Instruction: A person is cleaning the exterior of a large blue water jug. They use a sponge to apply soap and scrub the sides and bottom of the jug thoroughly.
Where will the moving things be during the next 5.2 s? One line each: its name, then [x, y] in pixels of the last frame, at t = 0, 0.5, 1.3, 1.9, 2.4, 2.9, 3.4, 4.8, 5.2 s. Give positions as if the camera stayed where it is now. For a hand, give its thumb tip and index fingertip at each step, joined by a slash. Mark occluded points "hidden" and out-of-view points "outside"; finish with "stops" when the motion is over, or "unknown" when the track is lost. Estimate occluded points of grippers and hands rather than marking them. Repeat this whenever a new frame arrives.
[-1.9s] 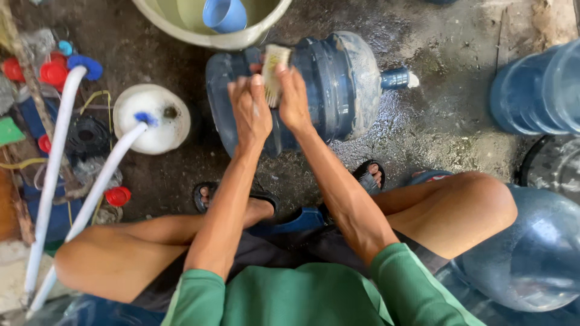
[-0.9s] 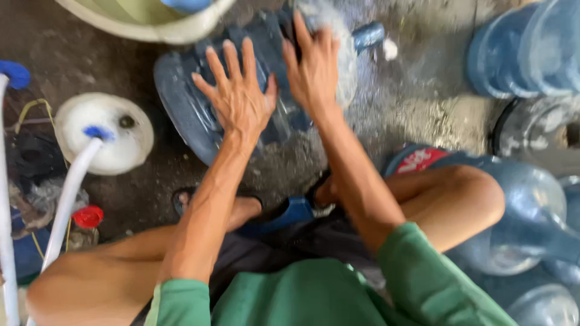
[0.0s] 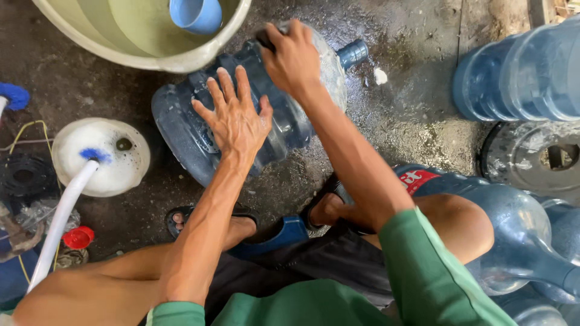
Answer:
dark-backed scrubbing sponge: [268, 38] [290, 80] [271, 55] [295, 94] [260, 59] [246, 53] [238, 54] [251, 25] [258, 31]
left hand: [262, 100]/[238, 66] [259, 96]/[235, 66] [256, 95]/[233, 63] [256, 97]/[231, 68] [251, 98]/[232, 68] [228, 100]/[230, 76] [221, 96]/[229, 85] [236, 92]/[221, 85] [235, 90]/[219, 82]
right hand: [260, 51]/[265, 28] [282, 84]/[294, 58] [265, 64]/[274, 38] [290, 104]/[297, 78] [254, 70]/[251, 47] [239, 64]/[241, 41] [232, 66]/[231, 42] [251, 26]/[253, 29] [257, 34]/[264, 34]

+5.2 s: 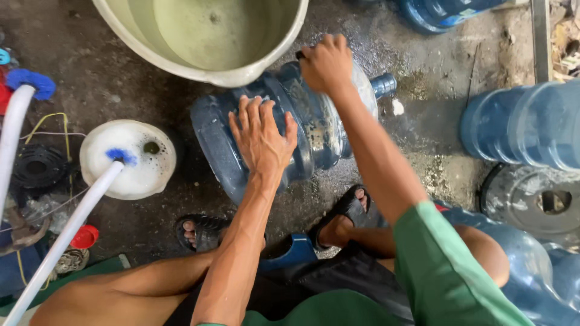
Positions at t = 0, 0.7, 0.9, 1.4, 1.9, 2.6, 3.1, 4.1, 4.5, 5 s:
large blue water jug: [286, 125] [293, 118] [300, 124] [301, 122] [309, 124] [300, 124] [298, 120] [305, 124] [297, 125] [293, 137]
dark-backed scrubbing sponge: [304, 55] [300, 48] [356, 140] [359, 134] [344, 150] [330, 171] [330, 162] [324, 136] [327, 144] [293, 89]
left hand: [286, 113]/[270, 103] [287, 115]/[276, 104] [288, 118]/[279, 106] [287, 115]/[280, 106] [287, 119]/[282, 106] [276, 118]/[277, 104] [267, 114]/[274, 103] [278, 118]/[279, 108] [271, 119]/[277, 109] [250, 150]/[232, 130]
right hand: [304, 59]/[309, 59] [295, 57]/[300, 42] [343, 147]/[358, 132] [345, 131]/[358, 121] [331, 148]/[350, 135] [321, 178]/[330, 166] [316, 166]/[329, 153] [309, 143]/[333, 126] [311, 147]/[327, 131] [283, 94]/[295, 74]

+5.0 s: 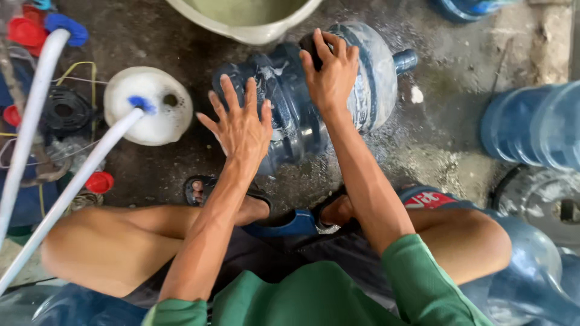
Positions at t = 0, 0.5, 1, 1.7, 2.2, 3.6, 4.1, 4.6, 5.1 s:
large blue water jug: [308, 95] [297, 87] [310, 81] [310, 89] [312, 82] [315, 95] [315, 95] [312, 91] [311, 90]
dark-backed scrubbing sponge: [314, 47] [331, 121] [294, 94] [313, 129] [311, 123] [312, 110] [269, 66] [275, 77] [265, 127]
left hand: [266, 103]/[250, 81] [241, 86]/[218, 67] [240, 85]/[223, 66] [243, 91]/[226, 71] [242, 85]/[223, 63] [308, 120]/[306, 97] [275, 85]/[278, 64] [272, 94]/[275, 78] [258, 144]/[266, 126]
right hand: [304, 51]/[318, 31] [322, 126]/[338, 108] [282, 100]/[293, 74] [298, 134]/[308, 116] [297, 130]/[309, 112] [333, 108]/[321, 89] [269, 146]/[322, 91] [270, 141]/[321, 84] [271, 142]/[321, 81]

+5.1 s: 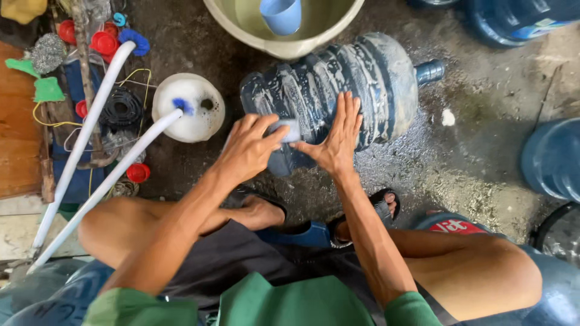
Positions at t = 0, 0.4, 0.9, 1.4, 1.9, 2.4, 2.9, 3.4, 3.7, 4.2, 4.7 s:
large blue water jug: [331, 101] [327, 102] [330, 102] [328, 102] [333, 104] [330, 109] [333, 111] [332, 116] [334, 114] [336, 111] [338, 110]
dark-backed scrubbing sponge: [285, 131] [259, 118] [240, 84] [279, 123] [250, 81] [250, 107] [240, 78] [249, 68] [264, 75] [282, 141] [283, 120]
left hand: [277, 147]/[286, 131] [274, 129]/[270, 103] [235, 100]/[232, 76] [279, 134]/[293, 116] [250, 88]/[258, 73] [256, 124]/[242, 102] [243, 87]/[229, 70] [253, 82]/[242, 61] [282, 92]/[262, 72] [302, 152]/[293, 129] [300, 135]/[301, 110]
right hand: [290, 148]/[342, 94] [288, 144]/[339, 90] [288, 143]/[339, 91] [287, 146]/[338, 92] [287, 144]/[341, 92] [414, 85]/[439, 80] [418, 94]/[397, 99] [405, 126]/[415, 121] [326, 100]/[334, 77] [326, 105]/[331, 81] [329, 101]/[334, 77]

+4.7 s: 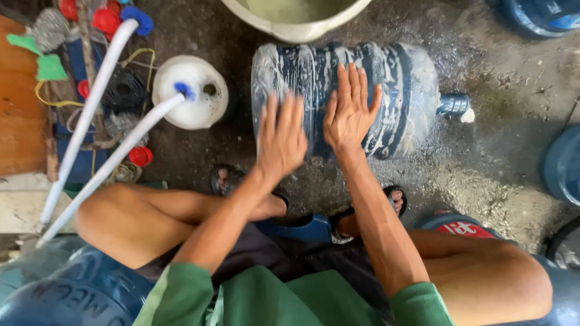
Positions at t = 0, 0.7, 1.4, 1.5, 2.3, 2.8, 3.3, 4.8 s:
dark-backed scrubbing sponge: [284, 110] [312, 140] [318, 51] [326, 53] [351, 56] [264, 97] [258, 135] [198, 77]
left hand: [302, 127]/[304, 100] [321, 160]/[331, 136] [340, 66]/[333, 34] [347, 75]/[343, 31] [373, 82]/[370, 45] [278, 117]/[268, 79] [275, 151]/[255, 118] [208, 89]/[190, 74]
right hand: [336, 90]/[342, 64] [352, 107]/[353, 76] [392, 94]/[399, 71] [397, 92]/[405, 67] [396, 98]/[402, 73] [394, 99]/[400, 73] [391, 100]/[396, 73] [391, 101]/[396, 77]

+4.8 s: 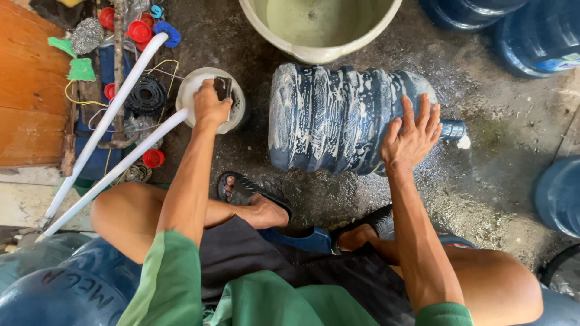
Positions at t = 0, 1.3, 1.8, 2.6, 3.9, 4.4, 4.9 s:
dark-backed scrubbing sponge: [221, 89] [294, 128] [281, 157] [259, 142] [292, 89] [305, 112] [302, 135]
left hand: [229, 100]/[214, 85] [283, 144]/[310, 118] [274, 166]/[290, 155] [271, 157]/[271, 139] [310, 96]/[295, 72] [314, 135]/[313, 100] [334, 158]/[316, 120]
right hand: [398, 120]/[402, 99] [373, 115]/[404, 91] [374, 116]/[403, 94] [375, 114]/[404, 92] [377, 111]/[409, 90] [375, 116]/[408, 93] [377, 116]/[407, 94]

